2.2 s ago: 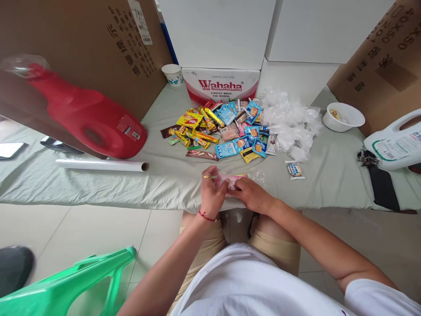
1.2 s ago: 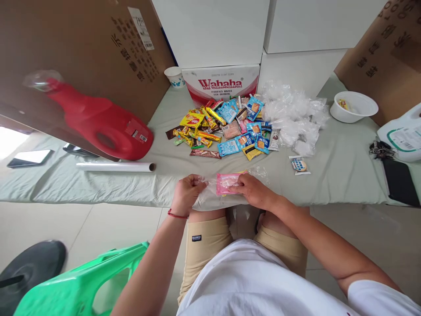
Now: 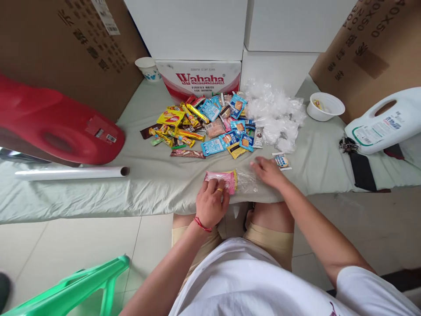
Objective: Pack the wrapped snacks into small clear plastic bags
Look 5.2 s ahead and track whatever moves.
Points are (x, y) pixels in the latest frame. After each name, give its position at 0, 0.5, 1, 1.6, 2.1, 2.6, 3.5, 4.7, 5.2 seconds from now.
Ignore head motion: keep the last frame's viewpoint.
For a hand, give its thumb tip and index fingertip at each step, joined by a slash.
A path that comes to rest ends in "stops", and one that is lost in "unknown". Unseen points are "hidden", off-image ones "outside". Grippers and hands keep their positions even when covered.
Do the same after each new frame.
pink and yellow snack packet: (221, 181) (215, 179) (216, 179) (291, 155) (308, 107) (317, 82) stops
clear plastic wrap: (241, 182) (217, 178) (216, 177) (291, 155) (308, 107) (317, 82) stops
clear plastic sheet: hidden hidden hidden hidden hidden hidden hidden (233, 189) (227, 181)
left hand: (225, 190)/(226, 181) (229, 193)/(231, 189) (216, 188)/(214, 178) (243, 197)/(251, 191) (205, 182)/(207, 176) (204, 183)/(207, 177) (205, 183)/(207, 178) (214, 185)/(214, 190) (207, 180)/(205, 184)
right hand: (253, 166)/(254, 163) (229, 173)/(229, 173) (223, 176)/(220, 179) (301, 167)/(303, 166) unknown

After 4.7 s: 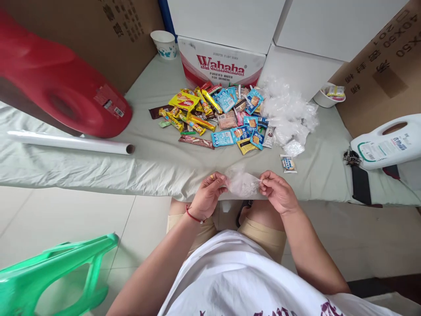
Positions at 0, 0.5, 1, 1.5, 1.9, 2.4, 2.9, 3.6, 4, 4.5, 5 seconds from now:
clear plastic sheet: (243, 183) (237, 175) (237, 178) (233, 182) (242, 181) (254, 179) (260, 176) (256, 176) (252, 178) (254, 193) (236, 193)
left hand: (226, 177)/(223, 182) (219, 171)/(215, 175) (209, 174)/(205, 178) (205, 175)/(201, 179) (206, 174)/(202, 180) (227, 179)/(222, 183) (238, 185)/(234, 184) (243, 182)/(238, 183) (228, 175)/(223, 179) (229, 183)/(223, 187) (223, 187)/(215, 176)
right hand: (263, 181)/(263, 182) (268, 179)/(269, 175) (268, 165)/(266, 169) (254, 172)/(257, 176) (281, 155)/(284, 158) (235, 181)/(236, 184) (236, 184)/(237, 183) (244, 182)/(245, 183) (269, 180)/(270, 182) (267, 198)/(265, 198) (240, 192)/(238, 198)

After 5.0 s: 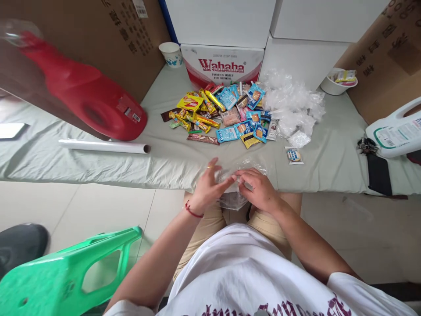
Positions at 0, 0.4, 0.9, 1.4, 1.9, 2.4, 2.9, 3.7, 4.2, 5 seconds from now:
clear plastic sheet: (239, 183) (237, 174) (230, 173) (232, 174) (239, 172) (243, 174) (239, 169) stops
pale orange snack packet: (230, 117) (230, 117) (230, 117) (230, 117) (230, 117) (230, 117) (230, 117) (228, 114) (236, 124) (232, 161)
left hand: (226, 177)/(218, 168) (206, 160)/(203, 166) (202, 165)/(203, 175) (207, 159)/(203, 159) (199, 140)/(195, 142) (224, 148)/(216, 148) (211, 133)/(208, 135) (213, 159)/(214, 148) stops
right hand: (242, 182)/(241, 187) (270, 179)/(271, 183) (252, 156)/(251, 160) (250, 156)/(251, 162) (267, 153)/(269, 159) (267, 153)/(266, 156) (267, 147)/(266, 151) (244, 116)/(240, 112) (236, 135)/(232, 115) (236, 102)/(238, 97)

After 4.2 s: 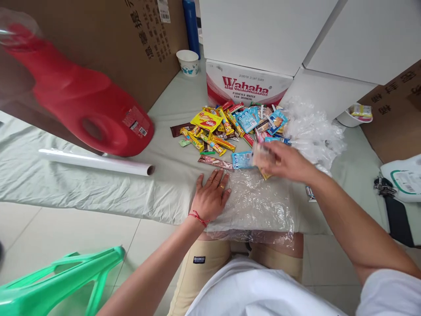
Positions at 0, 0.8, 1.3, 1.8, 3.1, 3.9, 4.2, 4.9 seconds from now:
clear plastic sheet: (257, 206) (257, 206) (257, 206) (257, 206) (250, 199) (249, 188) (252, 190) (252, 191)
pale orange snack packet: (262, 157) (251, 195) (251, 195) (251, 195) (251, 195) (251, 195) (251, 195) (240, 195)
pale orange snack packet: hidden hidden hidden hidden (250, 190) (250, 190) (250, 190) (239, 191)
left hand: (229, 190)/(230, 175) (229, 189)/(229, 175) (229, 189)/(229, 175) (229, 189)/(229, 175) (212, 206)/(215, 203) (225, 179)/(221, 160) (231, 182)/(222, 160) (237, 187)/(239, 188)
right hand: (260, 169)/(257, 145) (258, 127)/(259, 121) (250, 127)/(256, 128) unknown

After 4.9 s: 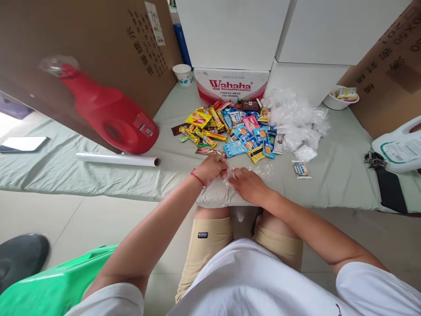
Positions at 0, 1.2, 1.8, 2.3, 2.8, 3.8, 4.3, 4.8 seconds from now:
clear plastic sheet: (243, 174) (259, 182) (246, 177) (247, 174) (269, 186) (323, 114) (342, 90) (342, 90)
pale orange snack packet: (232, 176) hidden (241, 176) (245, 175) (268, 186) hidden hidden hidden
pale orange snack packet: (232, 175) hidden (241, 174) (245, 173) (268, 184) hidden hidden hidden
left hand: (227, 168)/(228, 168) (249, 180)/(246, 174) (248, 191)/(251, 181) (244, 177)/(243, 173) (273, 215)/(285, 211) unknown
right hand: (234, 187)/(230, 182) (295, 175)/(289, 172) (253, 172)/(255, 176) (252, 166)/(251, 169) (276, 184)/(276, 184) unknown

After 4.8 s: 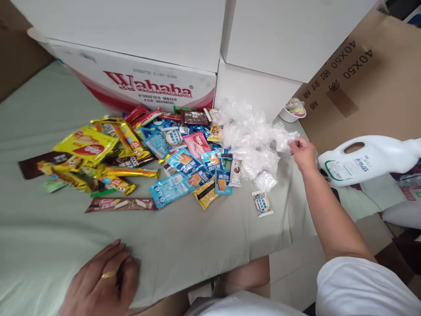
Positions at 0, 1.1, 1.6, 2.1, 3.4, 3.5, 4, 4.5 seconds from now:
folded clear plastic sheet: (285, 140) (170, 257) (205, 243) (197, 243) (183, 260) (182, 258) (180, 263) (193, 250)
small clear plastic wad: hidden (310, 195) (310, 193) hidden (208, 228) stops
right hand: (285, 140)/(288, 144) (292, 194)/(293, 185) (309, 188)/(307, 184) unknown

